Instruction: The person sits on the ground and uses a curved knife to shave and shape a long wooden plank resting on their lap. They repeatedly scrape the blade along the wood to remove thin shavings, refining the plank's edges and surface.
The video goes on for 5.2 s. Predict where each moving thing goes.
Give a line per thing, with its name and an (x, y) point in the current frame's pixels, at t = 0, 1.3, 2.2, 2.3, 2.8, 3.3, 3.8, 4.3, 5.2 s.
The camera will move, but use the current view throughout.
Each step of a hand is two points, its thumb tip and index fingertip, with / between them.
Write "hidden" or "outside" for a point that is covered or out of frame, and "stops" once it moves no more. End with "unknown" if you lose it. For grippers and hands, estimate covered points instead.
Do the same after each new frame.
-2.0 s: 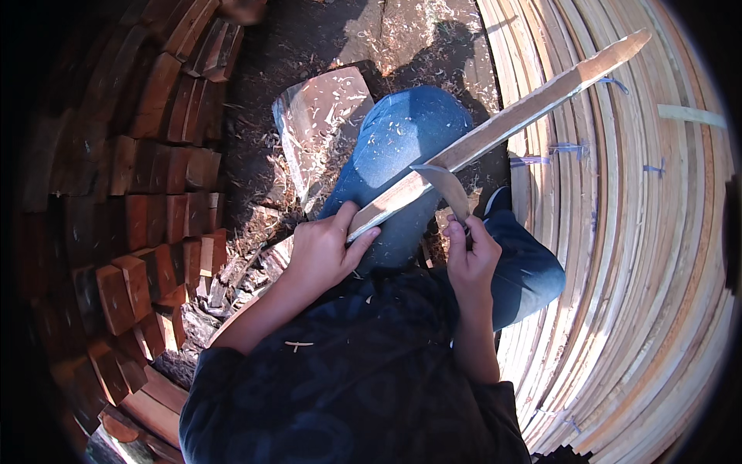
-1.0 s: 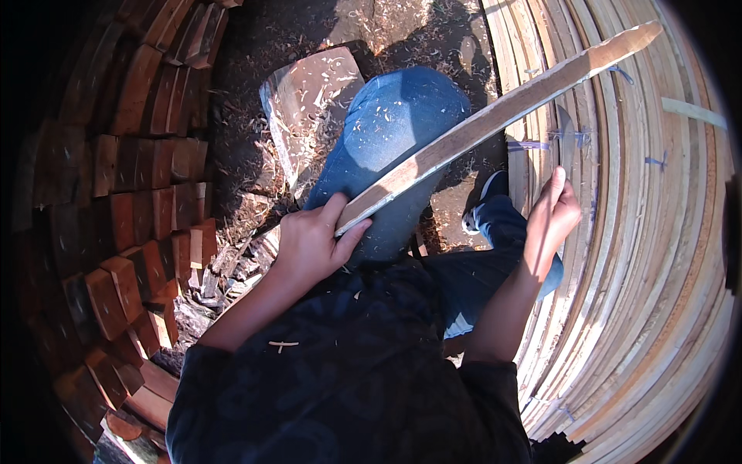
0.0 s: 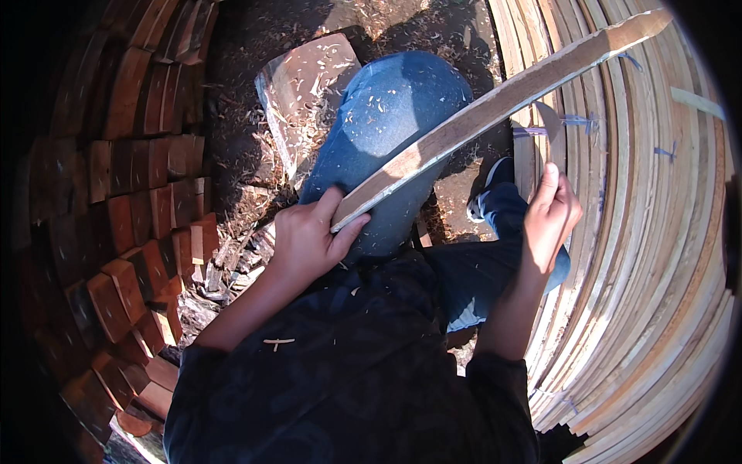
long wooden plank: (499, 104) (494, 113) (496, 108) (495, 104) (496, 109) (491, 107) (493, 103) (490, 97) (476, 95)
curved knife: (556, 145) (490, 153) (472, 158) (472, 156) (502, 144) (497, 138) (621, 173) (501, 144) (502, 139)
right hand: (542, 161)/(541, 185) (488, 170)/(513, 188) (464, 181)/(490, 201) (470, 173)/(496, 191) (496, 159)/(522, 172) (494, 153)/(522, 175) (612, 184)/(598, 207) (497, 161)/(519, 183) (495, 157)/(524, 184)

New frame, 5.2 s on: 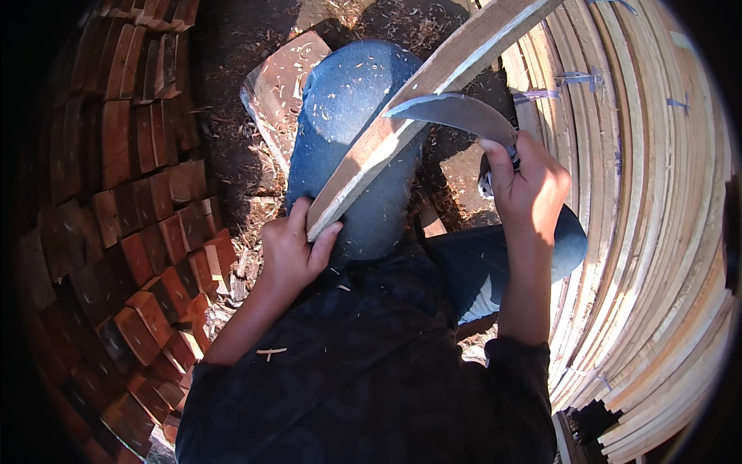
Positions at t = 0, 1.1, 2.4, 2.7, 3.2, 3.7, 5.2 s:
long wooden plank: (446, 70) (461, 81) (468, 74) (475, 76) (452, 61) (481, 58) (498, 64)
curved knife: (478, 117) (660, 123) (662, 131) (577, 153) (445, 164) (476, 213) (523, 108)
left hand: (337, 223)/(316, 212) (345, 226)/(319, 224) (343, 229)/(318, 225) (347, 230)/(321, 222) (329, 233)/(312, 221) (331, 241)/(316, 229) (350, 228)/(329, 217)
right hand: (470, 140)/(514, 165) (647, 138)/(629, 164) (648, 141)/(629, 176) (570, 163)/(557, 197) (450, 183)/(470, 205) (459, 242)/(440, 226) (540, 129)/(558, 130)

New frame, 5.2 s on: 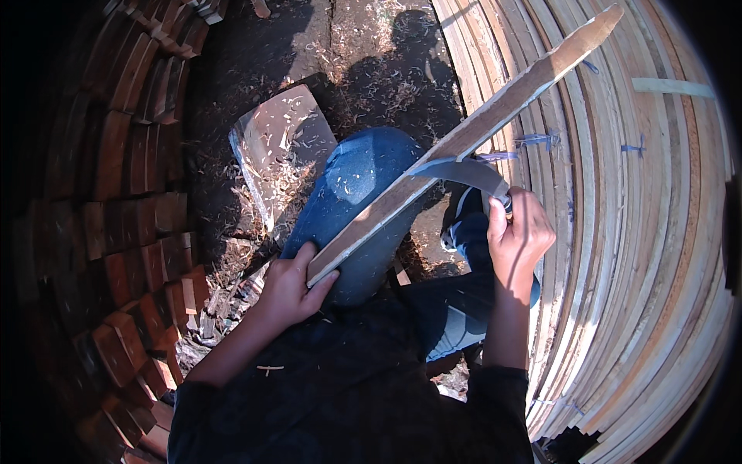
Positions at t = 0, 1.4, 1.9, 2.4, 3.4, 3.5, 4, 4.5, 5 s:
long wooden plank: (464, 139) (437, 133) (434, 132) (432, 127) (422, 113) (420, 108) (410, 104) (400, 99) (413, 89)
curved knife: (480, 176) (460, 179) (465, 165) (599, 154) (449, 147) (469, 127) (558, 76) (482, 92) (447, 124)
left hand: (333, 273)/(316, 263) (328, 267)/(317, 245) (327, 268)/(315, 251) (327, 265)/(315, 247) (318, 266)/(314, 246) (317, 266)/(314, 245) (313, 261)/(310, 241) (312, 259)/(311, 232) (313, 257)/(312, 230)
right hand: (492, 193)/(508, 192) (462, 203)/(475, 210) (468, 187)/(490, 198) (586, 170)/(577, 187) (456, 169)/(487, 191) (472, 153)/(500, 175) (555, 100)/(553, 134) (489, 111)/(517, 134) (453, 142)/(486, 160)

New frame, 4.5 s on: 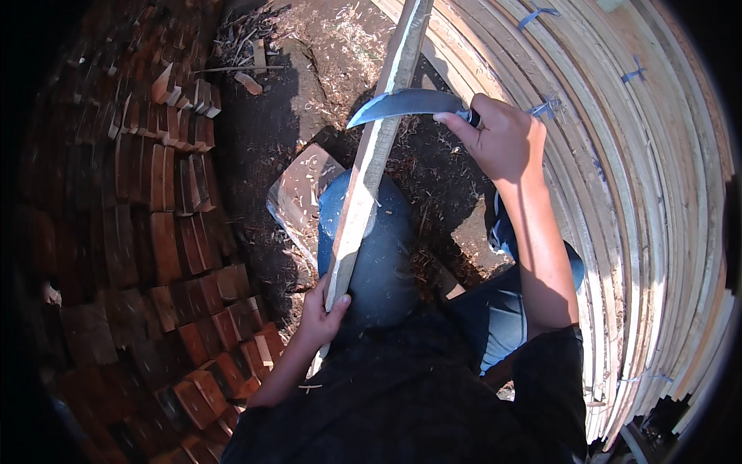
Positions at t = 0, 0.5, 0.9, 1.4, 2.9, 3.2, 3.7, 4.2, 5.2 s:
long wooden plank: (380, 133) (387, 120) (383, 109) (372, 116) (400, 111) (420, 162) (438, 173) (440, 170) (446, 162)
curved knife: (427, 102) (408, 146) (428, 119) (425, 79) (469, 209) (474, 218) (443, 218) stops
left hand: (346, 296)/(344, 273) (348, 294)/(344, 271) (347, 293)/(343, 270) (347, 287)/(344, 266) (354, 299)/(340, 282) (359, 320)/(345, 317) (364, 319)/(348, 321) (361, 321)/(347, 318) (359, 320)/(344, 316)
right hand: (438, 117)/(480, 123) (418, 161)/(461, 161) (434, 133)/(477, 121) (430, 102)/(476, 103) (471, 222)/(471, 234) (471, 233)/(471, 245) (448, 237)/(472, 241) (437, 232)/(474, 230) (436, 235)/(471, 232)

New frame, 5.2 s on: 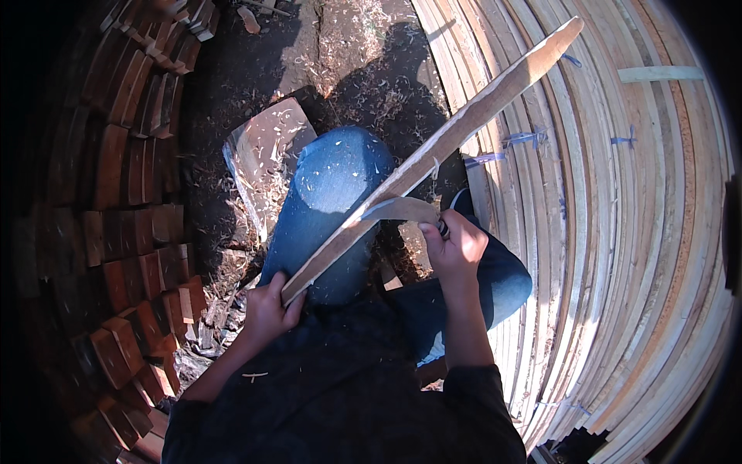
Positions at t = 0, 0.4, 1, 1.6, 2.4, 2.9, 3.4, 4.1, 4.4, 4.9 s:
long wooden plank: (432, 154) (429, 154) (425, 149) (417, 144) (414, 153) (414, 157) (418, 157) (412, 157) (421, 160) (414, 164)
curved knife: (417, 210) (417, 197) (625, 183) (477, 201) (368, 230) (386, 219) (532, 213) (406, 210) (414, 207) (383, 227)
right hand: (411, 221)/(444, 227) (411, 210)/(446, 216) (617, 191)/(592, 210) (476, 205)/(475, 220) (365, 247)/(396, 253) (380, 230)/(421, 229) (524, 222)/(514, 239) (398, 223)/(434, 224) (407, 218)/(440, 217) (379, 236)/(416, 234)

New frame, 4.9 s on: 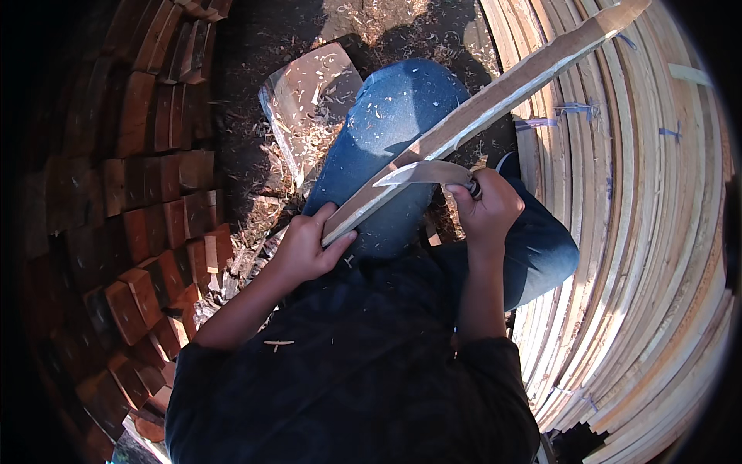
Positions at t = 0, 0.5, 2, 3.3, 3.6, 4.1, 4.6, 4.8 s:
long wooden plank: (480, 111) (484, 113) (487, 129) (475, 128) (472, 127) (496, 111) (493, 89) (491, 93)
curved knife: (443, 173) (568, 184) (517, 191) (452, 177) (479, 157) (519, 169) (471, 150) (479, 130)
right hand: (440, 182)/(477, 186) (558, 187)/(544, 205) (509, 199)/(508, 216) (447, 197)/(488, 208) (480, 171)/(519, 184) (516, 182)/(517, 200) (471, 168)/(496, 188) (483, 147)/(514, 166)

